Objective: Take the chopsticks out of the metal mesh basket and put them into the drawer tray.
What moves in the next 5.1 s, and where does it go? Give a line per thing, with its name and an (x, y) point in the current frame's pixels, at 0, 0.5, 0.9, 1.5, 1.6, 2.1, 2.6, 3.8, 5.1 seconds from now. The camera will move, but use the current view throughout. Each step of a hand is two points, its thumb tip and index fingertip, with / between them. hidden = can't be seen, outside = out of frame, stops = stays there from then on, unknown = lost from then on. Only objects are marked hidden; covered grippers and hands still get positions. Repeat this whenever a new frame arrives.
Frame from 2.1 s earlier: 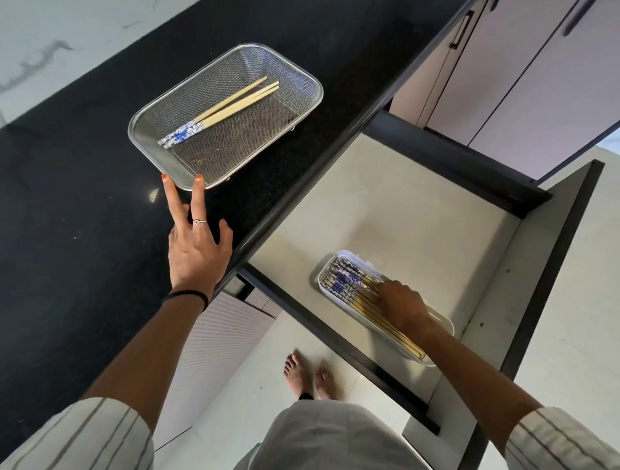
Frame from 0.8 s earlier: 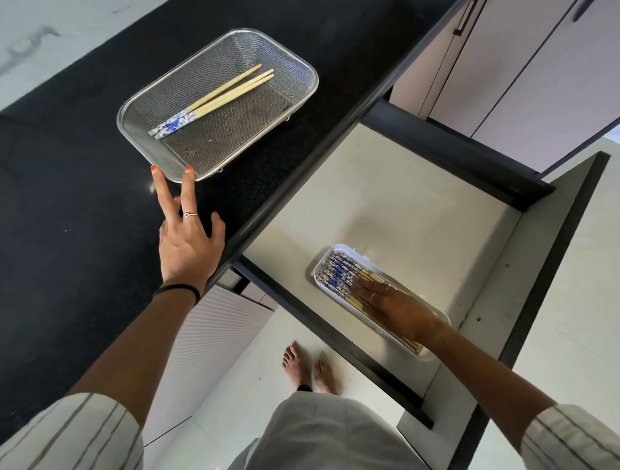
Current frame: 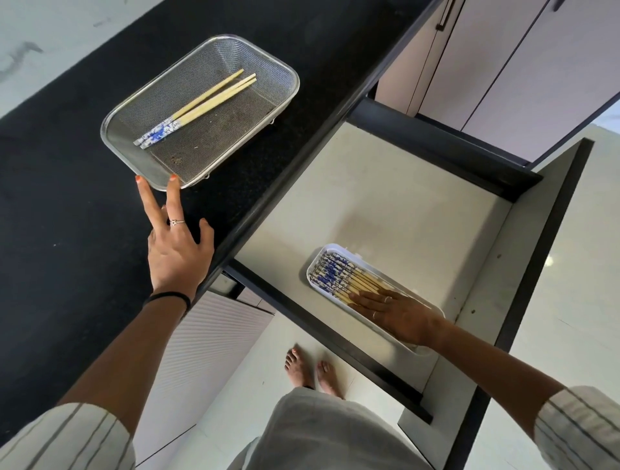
right hand: (375, 315)/(350, 298) (373, 310)/(356, 283) (374, 307)/(360, 280) (374, 305)/(358, 287) (371, 306)/(358, 295) (377, 313)/(356, 294) (373, 301)/(355, 279) (371, 301)/(354, 282) (367, 288)/(338, 269)

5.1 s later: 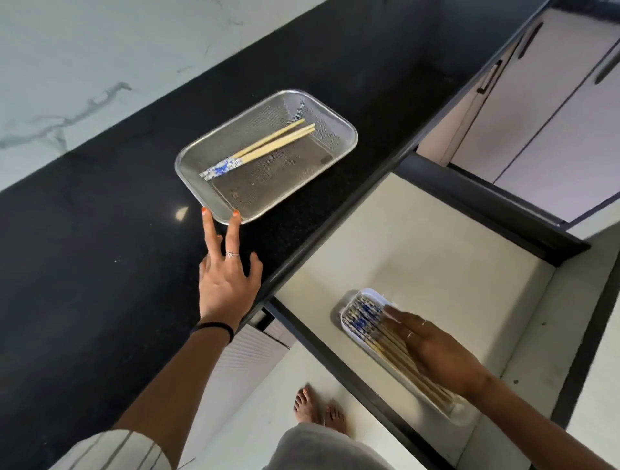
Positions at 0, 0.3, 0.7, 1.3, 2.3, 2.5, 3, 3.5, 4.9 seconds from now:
small bunch of blue-patterned wooden chopsticks: (259, 150) (259, 150) (259, 150) (262, 150) (408, 313) (416, 340) (423, 346) (418, 343) hidden
large pile of blue-patterned wooden chopsticks: (399, 355) (399, 355) (399, 355) (399, 355) (399, 355) (399, 355) (399, 355) (399, 355) (406, 344)
right hand: (404, 341)/(377, 318) (350, 205)/(337, 178) (268, 163)/(262, 141) (278, 154)/(256, 143) (412, 326)/(406, 314) (426, 348)/(412, 332) (422, 350)/(413, 337) (419, 345)/(412, 334) (404, 378)/(404, 377)

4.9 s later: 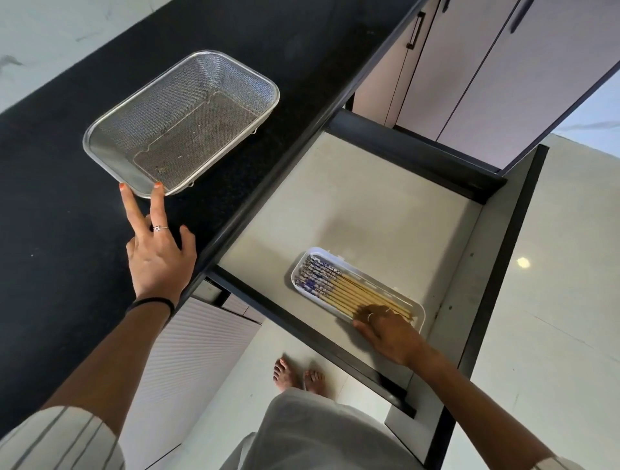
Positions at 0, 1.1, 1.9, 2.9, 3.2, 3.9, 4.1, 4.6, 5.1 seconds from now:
right hand: (353, 321)/(356, 322) (362, 316)/(344, 299) (351, 306)/(327, 296) (352, 315)/(320, 297) (340, 302)/(322, 278) (350, 309)/(326, 296) (344, 303)/(321, 292) (355, 309)/(329, 295) (353, 309)/(335, 288)

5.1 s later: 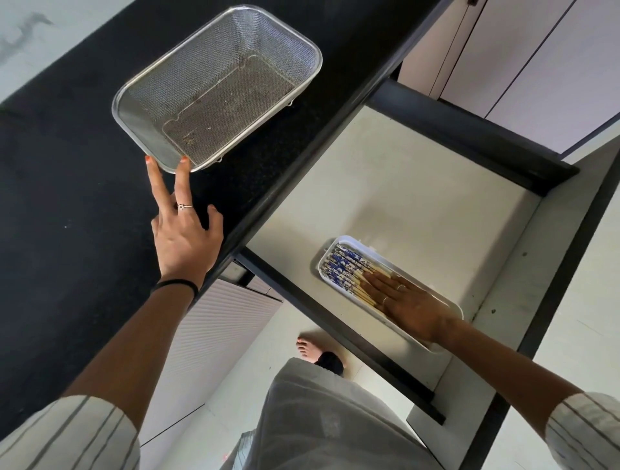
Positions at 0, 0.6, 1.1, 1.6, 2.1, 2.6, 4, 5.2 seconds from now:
right hand: (383, 303)/(365, 279) (384, 303)/(363, 281) (376, 299)/(363, 274) (373, 296)/(362, 269) (378, 298)/(363, 273) (377, 302)/(365, 285) (375, 316)/(367, 287) (377, 321)/(364, 297)

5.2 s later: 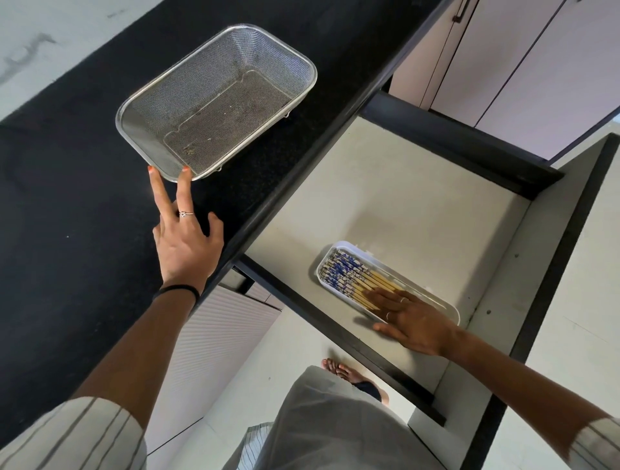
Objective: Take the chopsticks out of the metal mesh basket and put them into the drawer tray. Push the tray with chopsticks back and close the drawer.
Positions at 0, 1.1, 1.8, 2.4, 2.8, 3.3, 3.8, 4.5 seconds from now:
white plastic tray: (387, 297) (387, 297) (387, 297) (388, 295) (393, 309) (411, 328) (274, 239) (274, 239)
kitchen drawer with black edges: (413, 245) (413, 245) (413, 245) (413, 245) (413, 245) (413, 245) (422, 241) (390, 218)
left hand: (212, 216)/(188, 171) (212, 216)/(186, 171) (212, 216)/(187, 172) (211, 216)/(187, 171) (295, 285)/(274, 240) (469, 365)/(426, 323) (516, 366)/(456, 324) (453, 322)/(403, 293)
right hand: (376, 324)/(362, 301) (369, 315)/(359, 290) (383, 329)/(372, 308) (376, 317)/(372, 304) (408, 346)/(375, 329) (460, 331)/(440, 313) (516, 345)/(481, 312) (452, 305)/(431, 285)

